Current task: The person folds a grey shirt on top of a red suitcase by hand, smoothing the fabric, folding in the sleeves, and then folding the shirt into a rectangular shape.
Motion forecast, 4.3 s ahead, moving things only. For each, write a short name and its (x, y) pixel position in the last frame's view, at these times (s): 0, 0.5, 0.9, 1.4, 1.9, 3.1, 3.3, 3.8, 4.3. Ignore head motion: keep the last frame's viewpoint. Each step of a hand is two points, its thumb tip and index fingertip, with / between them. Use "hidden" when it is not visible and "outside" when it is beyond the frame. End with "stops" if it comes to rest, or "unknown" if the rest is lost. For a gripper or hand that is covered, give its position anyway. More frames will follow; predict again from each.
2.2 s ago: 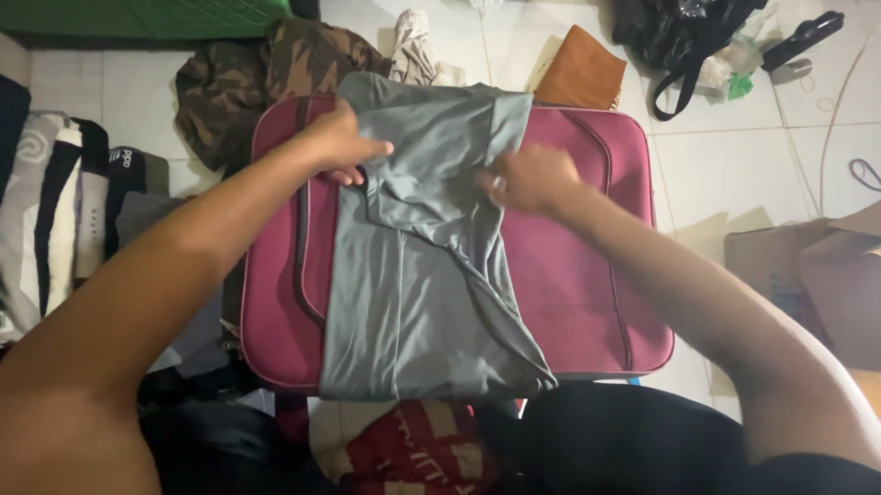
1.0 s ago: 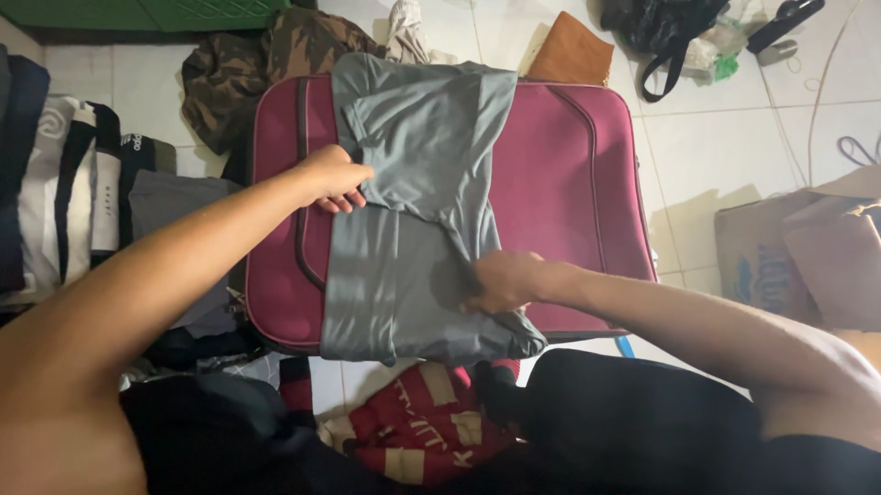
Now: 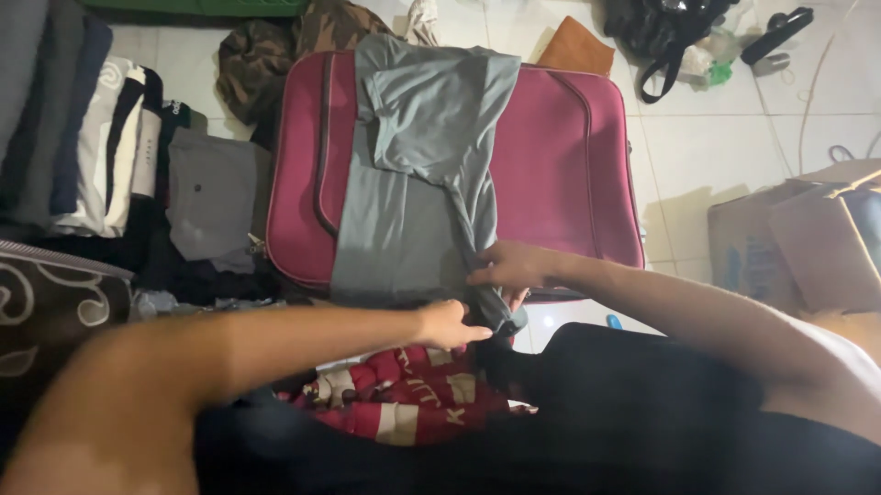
left hand: (491, 333)/(465, 329) (460, 329)/(451, 329) (444, 349)/(444, 343) (451, 370)/(444, 360) (426, 364)/(412, 359) (352, 28)/(352, 30) (350, 30)/(350, 34) (402, 64)/(357, 59) (402, 110)/(393, 117)
right hand: (468, 282)/(475, 276) (478, 273)/(460, 260) (461, 253)/(457, 249) (471, 238)/(444, 217) (486, 175)/(480, 161) (516, 43)/(527, 41) (507, 41)/(520, 42) (467, 120)/(485, 128) (459, 202)/(474, 203)

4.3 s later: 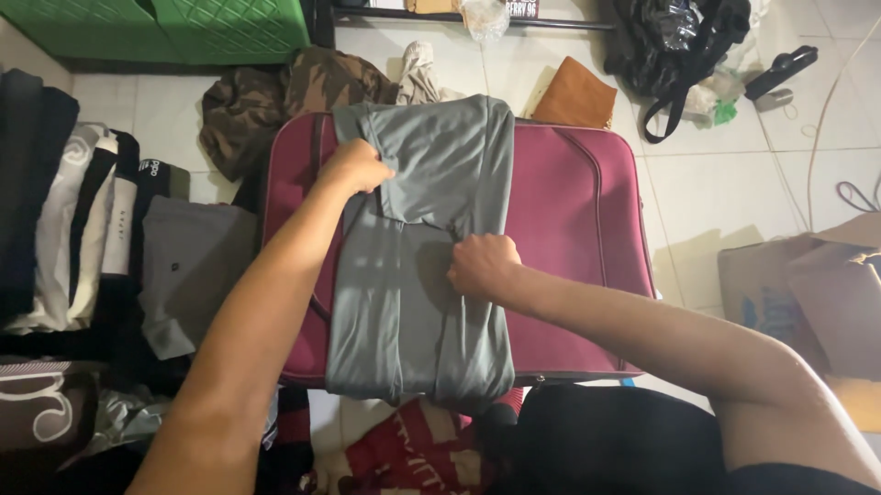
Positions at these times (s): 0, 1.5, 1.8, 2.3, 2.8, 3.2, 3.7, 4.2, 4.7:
left hand: (390, 175)/(381, 181) (360, 108)/(368, 110) (372, 92)/(360, 87) (410, 165)/(399, 127) (408, 189)/(390, 128) (384, 117)/(363, 94) (352, 94)/(352, 99) (353, 104)/(343, 101) (366, 128)/(364, 108)
right hand: (454, 269)/(471, 269) (445, 259)/(454, 258) (436, 224)/(468, 235) (507, 103)/(498, 91) (509, 83)/(507, 86) (479, 93)/(475, 92) (485, 84)/(477, 86) (414, 172)/(424, 172) (364, 214)/(372, 212)

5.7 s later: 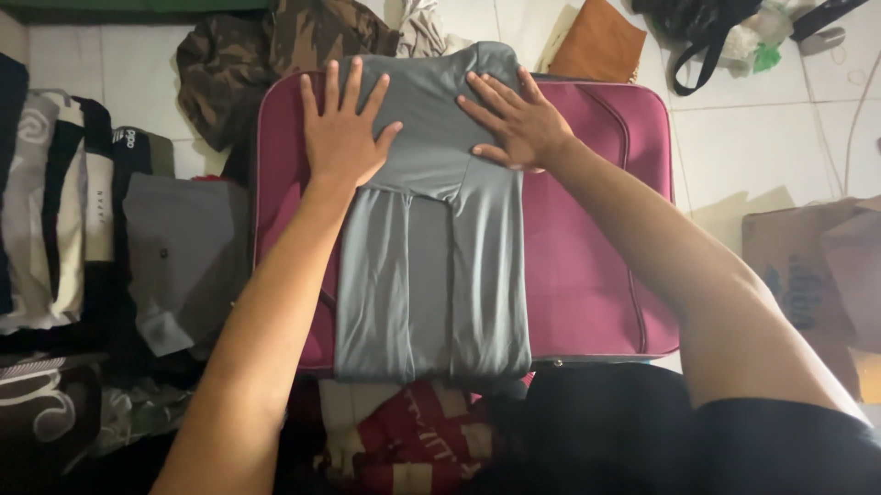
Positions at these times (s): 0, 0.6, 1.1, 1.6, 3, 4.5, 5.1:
grey shirt: (432, 213) (431, 215) (427, 219) (429, 215) (432, 238) (434, 231) (441, 225)
left hand: (401, 122)/(386, 73) (401, 118)/(388, 66) (392, 184)/(364, 133) (404, 165)/(388, 109) (393, 348)/(409, 344) (373, 392)/(344, 392) (371, 402)/(353, 411)
right hand: (472, 151)/(458, 98) (471, 149)/(463, 100) (466, 202)/(471, 153) (449, 185)/(454, 131) (438, 332)/(436, 318) (414, 264)/(425, 257) (430, 223)/(435, 235)

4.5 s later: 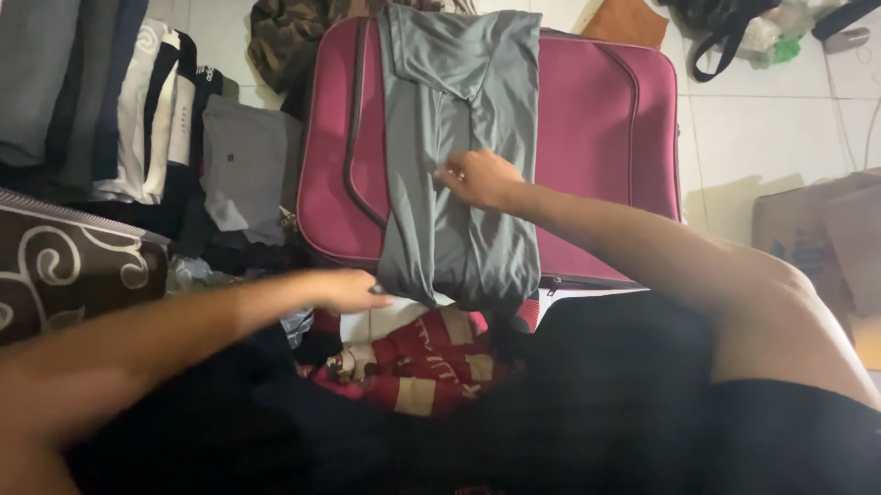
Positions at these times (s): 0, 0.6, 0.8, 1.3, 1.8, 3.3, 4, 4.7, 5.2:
grey shirt: (460, 155) (466, 157) (461, 154) (463, 152) (463, 162) (471, 132) (466, 132) (462, 136) (461, 153)
left hand: (394, 297)/(368, 302) (391, 309)/(375, 318) (388, 312)/(374, 317) (362, 64)/(353, 74) (377, 13)/(369, 34) outside outside (426, 7)/outside (420, 170)/(426, 132)
right hand: (440, 175)/(450, 177) (456, 156)/(460, 169) (447, 159)/(462, 174) (485, 28)/(491, 33) (452, 19)/(487, 30) (408, 250)/(398, 244) (393, 247)/(386, 236) (379, 279)/(379, 271) (487, 176)/(484, 151)

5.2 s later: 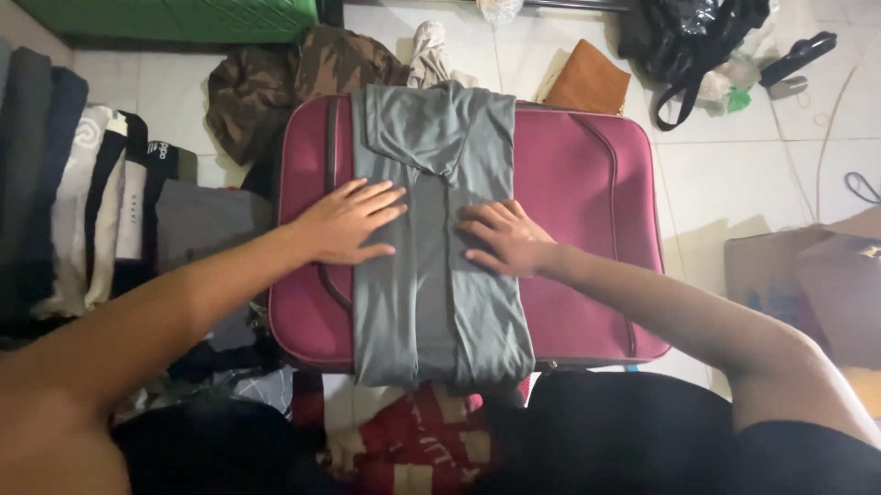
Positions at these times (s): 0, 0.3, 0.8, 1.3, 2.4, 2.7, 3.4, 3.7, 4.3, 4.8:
grey shirt: (436, 234) (439, 235) (440, 245) (442, 244) (435, 202) (436, 211) (434, 208) (436, 203) (438, 227) (434, 222)
left hand: (394, 255)/(399, 212) (397, 281)/(413, 218) (330, 394)/(406, 377) (383, 389)/(411, 384) (374, 300)/(372, 286) (367, 251)/(346, 224) (391, 247)/(379, 228) (392, 241)/(388, 234) (390, 353)/(393, 343) (383, 287)/(391, 273)
right hand: (466, 258)/(460, 229) (468, 277)/(459, 229) (503, 404)/(467, 358) (499, 385)/(464, 388) (499, 278)/(494, 275) (507, 238)/(522, 234) (467, 253)/(476, 241) (472, 244)/(478, 248) (488, 343)/(463, 331) (475, 291)/(473, 286)

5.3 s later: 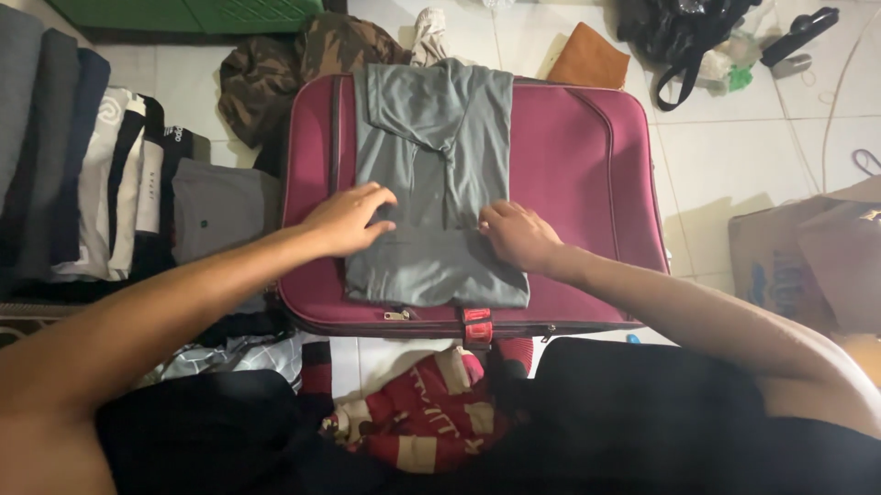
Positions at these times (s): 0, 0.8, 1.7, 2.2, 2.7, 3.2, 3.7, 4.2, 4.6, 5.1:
left hand: (389, 228)/(393, 208) (356, 273)/(352, 275) (364, 248)/(363, 226) (366, 226)/(369, 222) (398, 296)/(408, 252) (386, 319)/(401, 256) (350, 301)/(389, 266) (352, 309)/(388, 275) (369, 234)/(349, 232) (351, 227)/(353, 225)
right hand: (485, 229)/(485, 224) (519, 296)/(526, 300) (496, 248)/(500, 237) (509, 230)/(505, 225) (456, 299)/(450, 246) (478, 318)/(455, 256) (501, 312)/(461, 278) (507, 248)/(521, 234) (509, 242)/(512, 234) (510, 246)/(506, 234)

